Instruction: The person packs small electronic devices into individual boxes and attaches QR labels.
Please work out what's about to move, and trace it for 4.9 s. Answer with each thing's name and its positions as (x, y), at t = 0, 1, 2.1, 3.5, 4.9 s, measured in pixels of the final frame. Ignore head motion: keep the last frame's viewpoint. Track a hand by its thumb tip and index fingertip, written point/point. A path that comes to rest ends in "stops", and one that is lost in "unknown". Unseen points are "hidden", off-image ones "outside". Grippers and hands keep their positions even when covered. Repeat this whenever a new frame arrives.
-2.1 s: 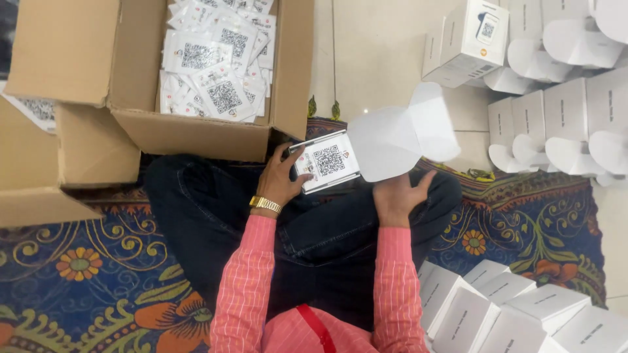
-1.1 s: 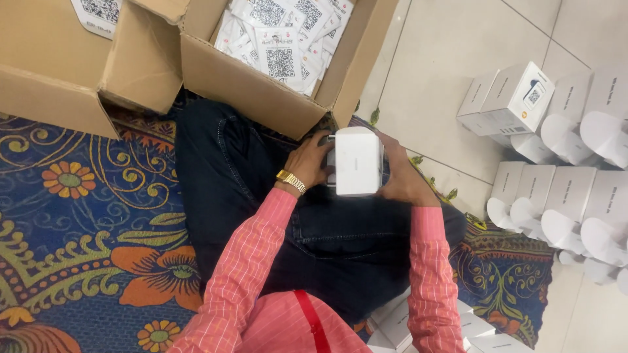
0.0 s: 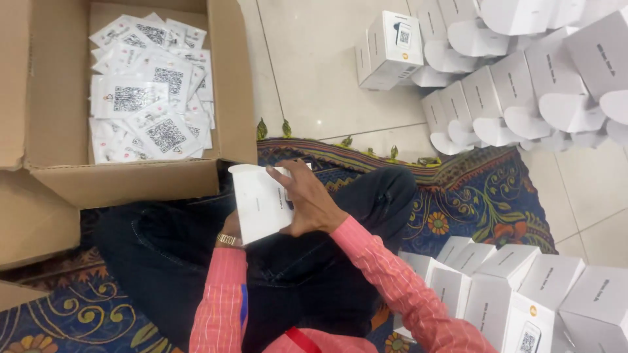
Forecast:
white product box: (270, 201) (291, 205) (278, 221) (568, 336) outside
stack of white product boxes: (442, 292) (442, 292) (442, 292) (442, 292) (451, 304)
left hand: (257, 195)/(266, 183) (272, 214)/(283, 202) (280, 226)/(280, 199) (447, 346)/(494, 288) (448, 256)/(438, 257)
right hand: (281, 227)/(273, 165) (371, 236)/(340, 158) (286, 246)/(301, 174) outside (466, 327)/(433, 301)

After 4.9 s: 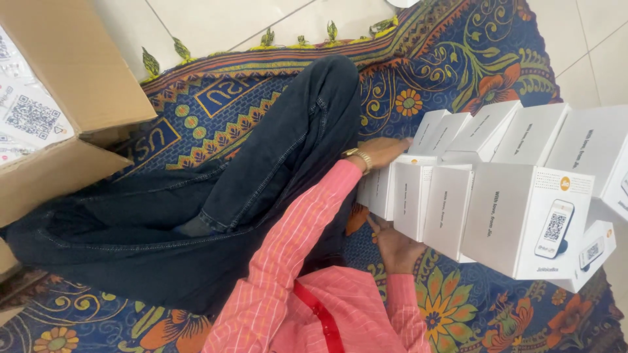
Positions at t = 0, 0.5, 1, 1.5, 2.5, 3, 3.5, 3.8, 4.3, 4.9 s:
white product box: (525, 224) (523, 231) (534, 241) (546, 241) hidden hidden hidden hidden hidden (457, 239)
stack of white product boxes: (414, 199) (418, 209) (431, 217) (438, 217) hidden hidden hidden hidden hidden (384, 243)
white product box: outside outside outside outside outside outside outside outside (242, 19) (190, 154)
white product box: outside outside outside outside outside outside outside outside (220, 25) (220, 25)
left hand: (409, 147)/(403, 148) (406, 175)/(387, 166) (412, 198)/(390, 180) (423, 201)/(395, 183) outside outside outside outside (208, 29)/(199, 25) (177, 155)/(204, 127)
right hand: (430, 219)/(399, 198) (430, 223)/(409, 204) (447, 228)/(436, 214) (464, 232)/(442, 217) outside outside outside outside (259, 23)/(280, 11) (215, 205)/(195, 150)

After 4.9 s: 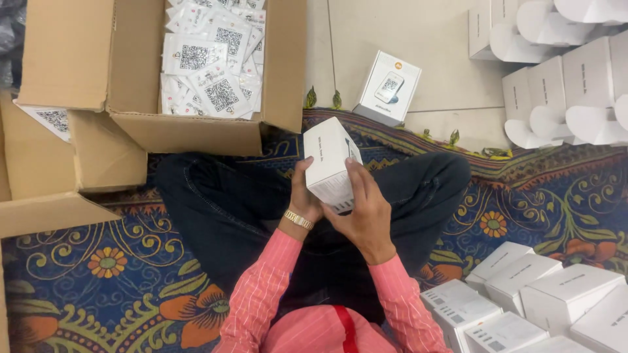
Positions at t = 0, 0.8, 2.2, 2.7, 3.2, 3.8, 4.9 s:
white product box: (333, 162) (327, 174) (293, 173) (301, 168) (295, 162) (298, 157) (286, 161)
left hand: (308, 159)/(333, 150) (329, 212)/(300, 141) (300, 185)/(257, 133) (292, 183)/(267, 150) (289, 168)/(252, 133) (293, 165)/(275, 146) (197, 166)/(196, 157)
right hand: (324, 209)/(348, 161) (326, 184)/(345, 151) (308, 172)/(308, 158) (328, 166)/(330, 147) (328, 159)/(329, 143) (402, 135)/(412, 112) (239, 176)/(231, 165)

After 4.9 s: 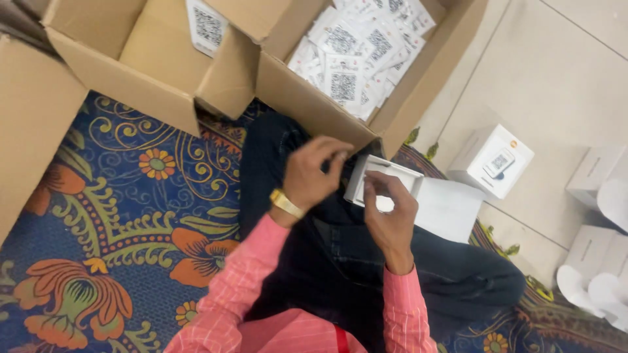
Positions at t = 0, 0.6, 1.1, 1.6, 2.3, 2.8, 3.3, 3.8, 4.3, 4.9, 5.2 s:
white product box: (388, 186) (401, 188) (401, 188) (401, 188) (401, 188) (401, 188) (401, 188) (401, 188) (401, 188) (398, 187) (402, 193)
device in plastic bag: hidden outside outside (378, 174) (425, 241) (423, 251) (410, 260) (408, 265) (406, 196) (406, 190) (412, 195)
left hand: (340, 151)/(345, 144) outside outside (354, 204)/(353, 160) (386, 237)/(388, 229) (384, 248)/(395, 240) (382, 270)/(386, 256) (388, 264)/(393, 248) (376, 186)/(376, 169) (375, 187)/(372, 173) (378, 189)/(367, 174)
right hand: (369, 182)/(370, 170) outside outside (358, 204)/(364, 188) (414, 247)/(406, 238) (417, 254)/(417, 241) (400, 284)/(407, 253) (408, 287)/(407, 245) (418, 199)/(417, 184) (409, 206)/(427, 189) (408, 212)/(433, 194)

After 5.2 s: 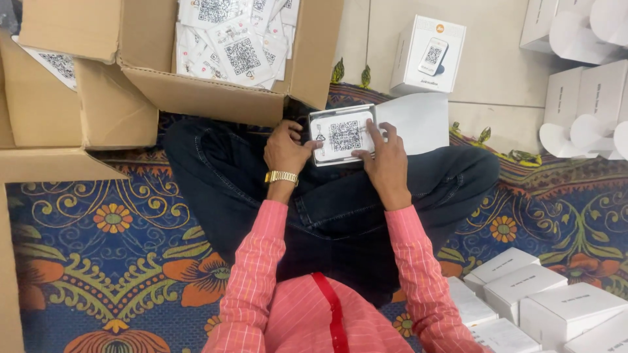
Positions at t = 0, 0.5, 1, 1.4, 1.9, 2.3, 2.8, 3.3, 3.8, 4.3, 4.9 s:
white product box: (342, 135) (342, 133) (317, 130) (327, 128) (346, 124) (350, 126) (344, 132) (336, 138) (337, 137) (321, 144) (339, 149)
device in plastic bag: (342, 136) (342, 133) (299, 127) (299, 127) hidden hidden hidden hidden hidden hidden hidden
QR label packet: (214, 10) (214, 10) (200, 1) (230, 6) (346, 131) (348, 128) (343, 133) (325, 141) (326, 140) hidden hidden
left hand: (319, 143)/(303, 133) (320, 143)/(305, 109) (306, 143)/(299, 123) (299, 139)/(293, 121) (336, 158)/(331, 113) (336, 162)/(336, 115) (331, 155)/(323, 117) (311, 146)/(297, 126) (310, 148)/(298, 129) (299, 144)/(296, 143) (306, 159)/(303, 139)
right hand: (356, 151)/(370, 122) (355, 151)/(369, 121) (231, 45)/(211, 11) outside (368, 126)/(379, 112) (426, 153)/(405, 151) (421, 159)/(424, 130) (371, 164)/(361, 96) (360, 164)/(352, 104) (330, 178)/(318, 111) (325, 188)/(345, 133)

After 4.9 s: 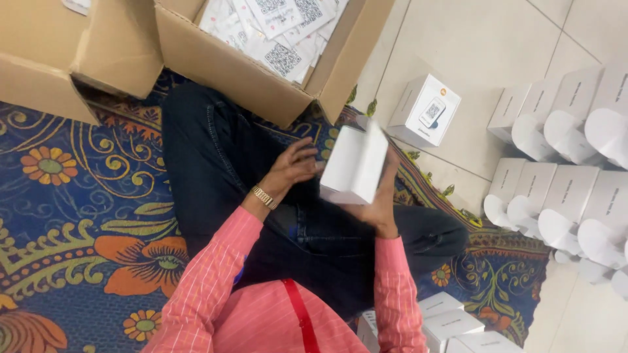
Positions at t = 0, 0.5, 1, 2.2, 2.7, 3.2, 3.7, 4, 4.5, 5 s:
white product box: (353, 165) (353, 185) (350, 182) (357, 186) (367, 194) (444, 273) (501, 273) (481, 268) (494, 280) (494, 280)
white product box: (425, 112) (425, 112) (425, 112) (425, 112) (425, 112) (425, 112) (425, 112) (425, 112) (426, 110) (360, 149)
left hand: (317, 164)/(317, 143) (327, 182)/(337, 170) (321, 178)/(332, 173) (317, 182)/(331, 175) (337, 198)/(338, 161) (405, 277)/(452, 222) (431, 256)/(448, 233) (417, 219)/(427, 203) (403, 177)/(403, 159) (370, 140)/(385, 141)
right hand: (331, 197)/(367, 152) (334, 244)/(351, 207) (377, 253)/(429, 158) (387, 243)/(431, 163) (391, 211)/(399, 172) (435, 312)/(421, 272) (453, 262)/(496, 273) (443, 262)/(479, 264) (419, 120)/(459, 112) (374, 190)/(418, 157)

